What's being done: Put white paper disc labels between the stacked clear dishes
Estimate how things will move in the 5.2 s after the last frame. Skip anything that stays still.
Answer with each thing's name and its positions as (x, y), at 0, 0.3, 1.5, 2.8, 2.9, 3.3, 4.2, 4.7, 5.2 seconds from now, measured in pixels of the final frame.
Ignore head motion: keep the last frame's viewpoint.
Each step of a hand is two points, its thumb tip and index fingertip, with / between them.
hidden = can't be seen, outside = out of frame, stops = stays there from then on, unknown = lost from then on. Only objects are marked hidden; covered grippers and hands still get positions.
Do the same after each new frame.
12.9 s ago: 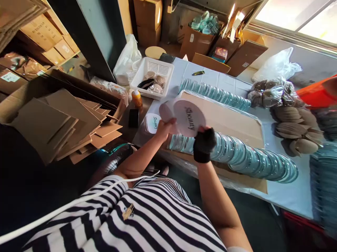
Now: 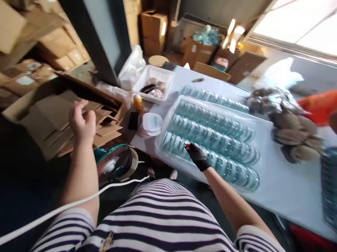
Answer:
plastic-wrapped pack of clear dishes: (211, 143) (215, 141) (217, 133) stops
left hand: (94, 111)/(90, 103) (168, 139)/(165, 135) (167, 156)/(167, 151) unknown
right hand: (186, 147)/(185, 146) (248, 177)/(262, 182) unknown

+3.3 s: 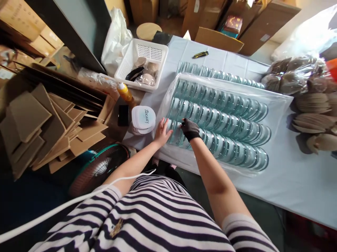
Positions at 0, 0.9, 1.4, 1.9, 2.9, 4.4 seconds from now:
left hand: (171, 130)/(168, 122) (173, 132)/(172, 124) (179, 137)/(182, 128) (181, 140)/(184, 130) (191, 148)/(195, 136) (200, 148)/(204, 138)
right hand: (180, 126)/(180, 122) (177, 135)/(175, 135) (186, 134)/(185, 131) (186, 142)/(184, 141) unknown

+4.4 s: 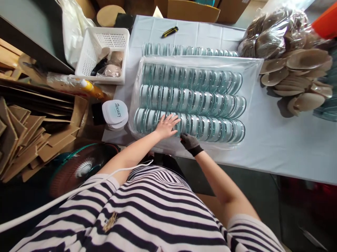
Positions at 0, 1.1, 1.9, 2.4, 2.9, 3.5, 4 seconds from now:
left hand: (176, 131)/(180, 120) (185, 133)/(192, 123) (185, 133)/(191, 123) (198, 131)/(201, 120) (201, 136)/(200, 120) (200, 134)/(201, 120) (204, 135)/(208, 121)
right hand: (181, 138)/(180, 137) (198, 119)/(196, 116) (192, 133)/(192, 134) (205, 119)/(203, 115) (203, 122)/(201, 121) (204, 132)/(202, 132) (215, 127)/(213, 122)

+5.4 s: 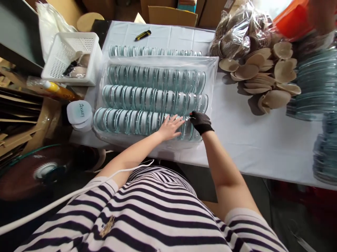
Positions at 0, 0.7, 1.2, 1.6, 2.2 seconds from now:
left hand: (180, 133)/(183, 122) (181, 136)/(183, 123) (181, 135)/(184, 123) (188, 135)/(194, 124) (188, 135)/(193, 124)
right hand: (190, 119)/(189, 116) (188, 117)/(184, 117) (183, 143)/(180, 143) (200, 122)/(199, 118) (197, 121)/(195, 120)

